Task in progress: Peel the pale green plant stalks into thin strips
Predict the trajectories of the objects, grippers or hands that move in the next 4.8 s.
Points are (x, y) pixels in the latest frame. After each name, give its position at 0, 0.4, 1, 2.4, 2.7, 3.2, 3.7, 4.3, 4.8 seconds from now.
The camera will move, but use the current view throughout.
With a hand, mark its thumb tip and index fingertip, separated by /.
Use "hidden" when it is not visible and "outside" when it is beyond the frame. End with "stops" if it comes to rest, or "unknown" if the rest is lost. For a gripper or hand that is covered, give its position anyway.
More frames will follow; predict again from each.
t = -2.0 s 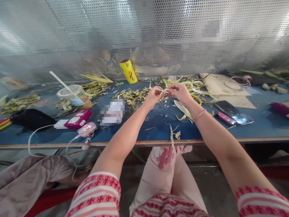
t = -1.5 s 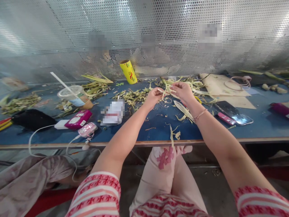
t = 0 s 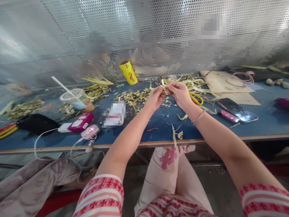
left hand: (164, 85)/(165, 88) (166, 88)/(166, 85) (166, 88)/(165, 85) (163, 87)/(163, 91) (166, 90)/(165, 91) (168, 89)/(166, 93) (167, 92)/(165, 90) (167, 90)/(167, 90) (167, 94)/(167, 92)
right hand: (166, 85)/(167, 86) (167, 83)/(168, 85) (166, 83)/(166, 86) (164, 90)/(167, 86) (165, 92)/(165, 93) (165, 95)/(163, 87) (164, 93)/(163, 91) (166, 91)/(162, 88) (167, 92)/(166, 94)

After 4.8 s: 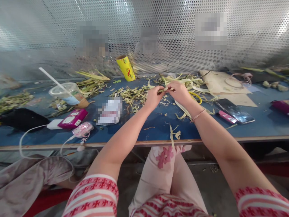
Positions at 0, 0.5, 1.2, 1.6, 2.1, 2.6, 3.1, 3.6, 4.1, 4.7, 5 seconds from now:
left hand: (166, 92)/(166, 90) (165, 94)/(165, 92) (164, 88)/(164, 90) (165, 88)/(162, 90) (166, 89)/(163, 90) (166, 90)/(164, 86) (168, 94)/(168, 85) (166, 89)/(164, 80) (164, 88)/(161, 83) (166, 88)/(166, 88) (165, 86)/(165, 89)
right hand: (166, 90)/(165, 91) (167, 89)/(165, 91) (164, 87)/(165, 88) (165, 86)/(165, 89) (166, 91)/(165, 92) (168, 89)/(168, 90) (167, 90)/(167, 91) (167, 86)/(169, 87) stops

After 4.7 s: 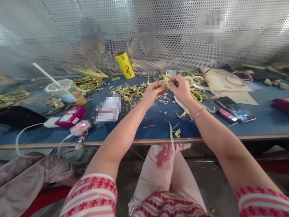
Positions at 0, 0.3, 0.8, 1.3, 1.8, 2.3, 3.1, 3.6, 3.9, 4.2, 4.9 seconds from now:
small pale green stalk piece: (166, 82) (165, 83) (163, 85) (161, 86) (165, 86) stops
left hand: (166, 86)/(166, 86) (165, 84)/(165, 87) (162, 87)/(162, 87) (149, 77)/(147, 73) (165, 92)/(169, 83) (165, 89)/(163, 86) (164, 87)/(164, 87) (165, 87)/(161, 92) (165, 86)/(162, 90) (167, 89)/(165, 89) (165, 87)/(163, 89)
right hand: (169, 82)/(169, 83) (168, 84)/(168, 85) (168, 86)/(166, 86) (169, 87)/(168, 87) (167, 89)/(167, 90) (167, 88)/(165, 88) (164, 87)/(166, 88) (167, 87)/(164, 91) (167, 86)/(163, 90) (168, 87)/(163, 90) (166, 85)/(163, 89)

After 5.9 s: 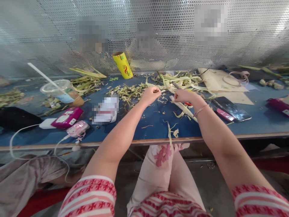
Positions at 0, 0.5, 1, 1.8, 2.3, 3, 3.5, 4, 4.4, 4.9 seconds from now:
wide pale green husk leaf: (178, 104) (174, 102) (171, 98) (146, 81) (164, 101) (153, 101) (153, 104) (152, 105) (153, 104) (159, 105)
red and yellow scissors: (187, 102) (187, 102) (187, 102) (187, 102) (187, 96) (186, 81) (181, 91) (180, 91) (182, 89) (191, 94)
left hand: (161, 93)/(160, 96) (166, 90)/(165, 92) (163, 87)/(162, 89) (134, 79)/(134, 81) (159, 87)/(157, 90) (153, 87)/(154, 89) (158, 90)/(159, 90) (160, 90)/(160, 92) (161, 89)/(161, 91) (165, 91)/(165, 94)

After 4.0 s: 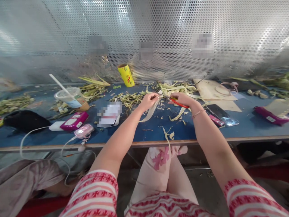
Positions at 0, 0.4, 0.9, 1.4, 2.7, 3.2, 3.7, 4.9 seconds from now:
wide pale green husk leaf: (152, 110) (153, 110) (158, 111) (162, 106) (173, 84) (168, 93) (170, 98) (170, 97)
red and yellow scissors: (173, 99) (177, 98) (186, 102) stops
left hand: (159, 98)/(159, 99) (159, 97)/(160, 98) (163, 99)/(163, 101) (161, 97)/(161, 98) (142, 87)/(142, 91) (139, 88)/(140, 91) (143, 90)/(144, 92) (141, 89)/(141, 91)
right hand: (168, 103)/(169, 100) (175, 100)/(177, 96) (163, 96)/(161, 98) (168, 95)/(167, 95) (183, 88)/(188, 86) (183, 92)/(186, 88) (180, 90)/(181, 89) (173, 93)/(170, 91)

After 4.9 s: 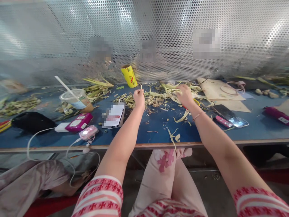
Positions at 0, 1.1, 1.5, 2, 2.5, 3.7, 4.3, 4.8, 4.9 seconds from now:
small pale green stalk piece: (141, 89) (159, 93) (166, 94) (162, 98) (160, 95) (165, 96) stops
left hand: (144, 89)/(144, 91) (158, 93)/(158, 95) (167, 100)/(166, 101) (163, 95)/(163, 97) (160, 93)/(161, 93) (166, 97)/(165, 100) (167, 102)/(167, 105) (167, 95)/(165, 96) (166, 94)/(164, 96)
right hand: (177, 93)/(174, 91) (168, 93)/(170, 90) (171, 90)/(173, 87) (173, 91)/(174, 89) (165, 100)/(164, 100) (167, 94)/(165, 97) stops

